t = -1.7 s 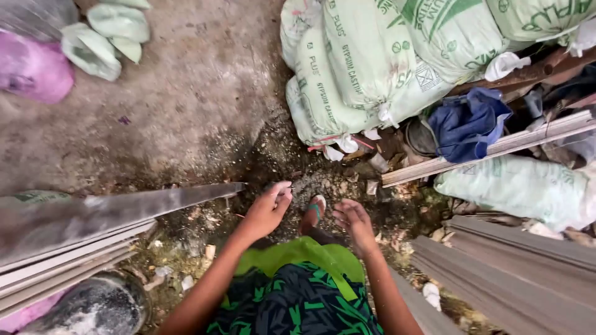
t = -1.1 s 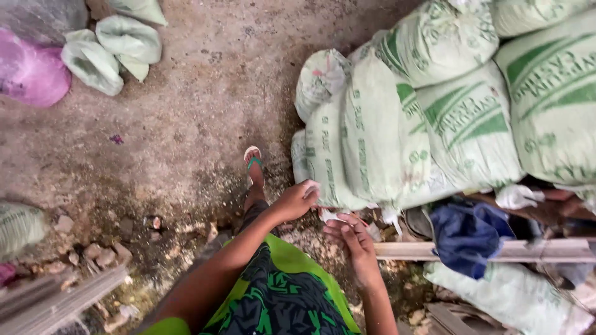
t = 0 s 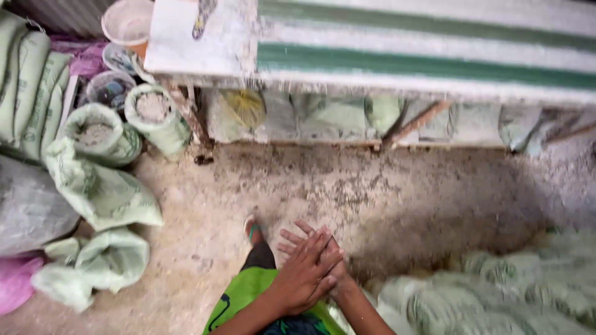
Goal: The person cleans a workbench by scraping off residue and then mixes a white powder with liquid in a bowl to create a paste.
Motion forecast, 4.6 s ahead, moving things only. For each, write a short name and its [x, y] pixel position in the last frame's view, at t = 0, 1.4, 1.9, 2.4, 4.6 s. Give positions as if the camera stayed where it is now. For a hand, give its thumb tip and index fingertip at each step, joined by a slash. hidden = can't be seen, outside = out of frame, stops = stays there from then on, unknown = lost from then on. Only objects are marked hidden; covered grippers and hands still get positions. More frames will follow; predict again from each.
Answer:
long olive-green cornice mold: [438, 33] [446, 10] outside outside outside
long dark green cornice mold: [438, 68] [438, 68] [438, 68] [438, 68] [427, 9]
right hand: [325, 231]/[299, 222] [463, 33]/[458, 42] outside/[463, 1] outside [442, 30]/[437, 38]

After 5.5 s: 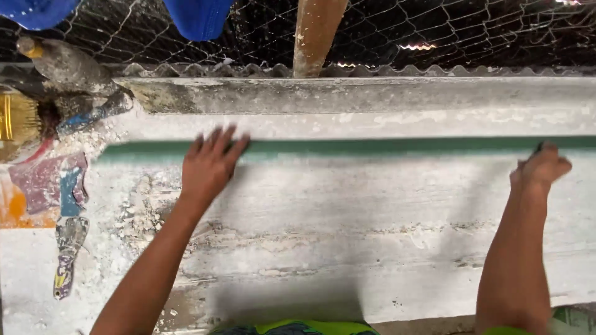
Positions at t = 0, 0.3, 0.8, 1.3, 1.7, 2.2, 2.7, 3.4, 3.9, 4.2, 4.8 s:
long dark green cornice mold: [382, 146] [361, 111] [359, 102] [267, 63] stops
metal putty knife with purple-yellow handle: [68, 256] [68, 256] [68, 256] [68, 256] [79, 246] outside outside [153, 320] [226, 267] [156, 286] [259, 252]
left hand: [228, 154]/[246, 137] [222, 103]/[242, 74] [247, 95]/[241, 59] [103, 255]/[75, 248] [64, 280]/[50, 274] outside outside outside [191, 293]/[205, 285] [98, 315]/[122, 308] [229, 266]/[236, 263]
right hand: [547, 153]/[551, 155] [514, 106]/[523, 101] [510, 98]/[514, 95] [282, 266]/[283, 251] [204, 285]/[203, 269] outside outside/[224, 330] outside [269, 321]/[286, 333] [269, 322]/outside [262, 320]/outside

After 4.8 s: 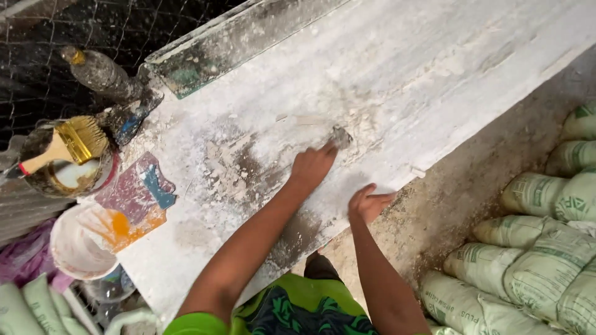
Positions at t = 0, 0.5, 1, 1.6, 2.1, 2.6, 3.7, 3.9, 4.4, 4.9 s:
metal putty knife with purple-yellow handle: [336, 141] [240, 168] [213, 169] [249, 195] [353, 131] [288, 219] [393, 119] [334, 139] [343, 133] [425, 79]
left hand: [323, 160]/[326, 155] [228, 198]/[239, 182] [211, 203]/[218, 184] [230, 223]/[246, 205] [327, 156]/[347, 139] [264, 242]/[288, 230] [384, 144]/[395, 126] [331, 164]/[336, 146] [331, 149]/[353, 131] [418, 92]/[427, 84]
right hand: [373, 183]/[396, 192] [371, 178]/[395, 189] [371, 182]/[394, 192] [377, 179]/[396, 191] [380, 181]/[397, 190] [383, 185]/[399, 192] [464, 109]/[472, 97] [482, 87]/[493, 72] [481, 81]/[494, 70] [470, 87]/[488, 74]

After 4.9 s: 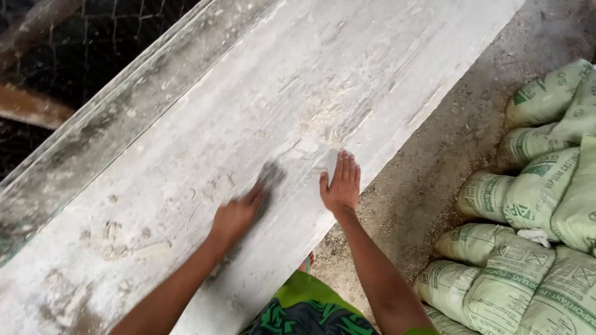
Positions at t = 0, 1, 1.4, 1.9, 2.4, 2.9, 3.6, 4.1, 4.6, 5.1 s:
metal putty knife with purple-yellow handle: [266, 180] [327, 115] [334, 110] [358, 101] [375, 166] [440, 77] [285, 297] outside outside outside
left hand: [250, 205]/[264, 189] [320, 137]/[326, 125] [323, 140]/[335, 118] [351, 128]/[353, 122] [368, 190]/[381, 172] [441, 89]/[443, 79] [305, 334]/[304, 327] outside outside outside
right hand: [323, 172]/[340, 152] [328, 166]/[345, 145] [333, 166]/[344, 148] [359, 176]/[359, 170] [429, 159]/[414, 154] [471, 169]/[449, 165] [344, 294]/[336, 282] outside outside outside

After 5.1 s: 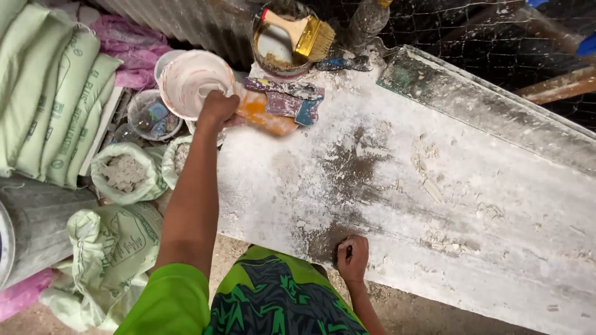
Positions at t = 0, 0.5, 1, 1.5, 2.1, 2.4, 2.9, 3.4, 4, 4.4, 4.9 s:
flat orange scraper card: [263, 114] [230, 210] [334, 210] [293, 180] [419, 149] [465, 173] [470, 226] [351, 265] [396, 233] [543, 262] [454, 196]
left hand: [236, 97]/[229, 99] [222, 194]/[213, 180] [330, 199]/[318, 175] [293, 163]/[289, 140] [421, 137]/[422, 136] [484, 158]/[482, 147] [486, 213]/[480, 201] [354, 251]/[344, 244] [402, 216]/[379, 205] [558, 254]/[551, 239] [453, 180]/[444, 177]
right hand: [344, 245]/[341, 247] [346, 239]/[344, 243] [373, 248]/[363, 248] [441, 263]/[432, 259] [477, 246]/[475, 232] [484, 249]/[486, 232] [491, 254]/[495, 237] [485, 321]/[489, 327] [553, 328]/[540, 316] [566, 311]/[567, 299] outside

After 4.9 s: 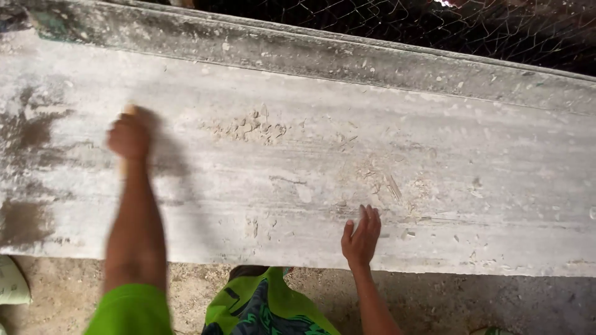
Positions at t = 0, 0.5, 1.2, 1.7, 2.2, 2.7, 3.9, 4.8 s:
flat orange scraper card: [127, 140] [314, 146] [338, 236] [404, 240] [553, 251] [313, 192] [475, 149] [490, 143]
left hand: [143, 124]/[140, 124] [299, 155]/[314, 142] [338, 248]/[340, 250] [404, 253]/[410, 255] [555, 262]/[560, 264] [317, 191]/[305, 183] [475, 146]/[468, 125] [493, 142]/[487, 133]
right hand: [351, 221]/[361, 207] [358, 219]/[367, 206] [427, 260]/[427, 245] [457, 296]/[444, 287] [545, 304]/[527, 297] [503, 246]/[507, 235] [529, 224]/[537, 215] outside

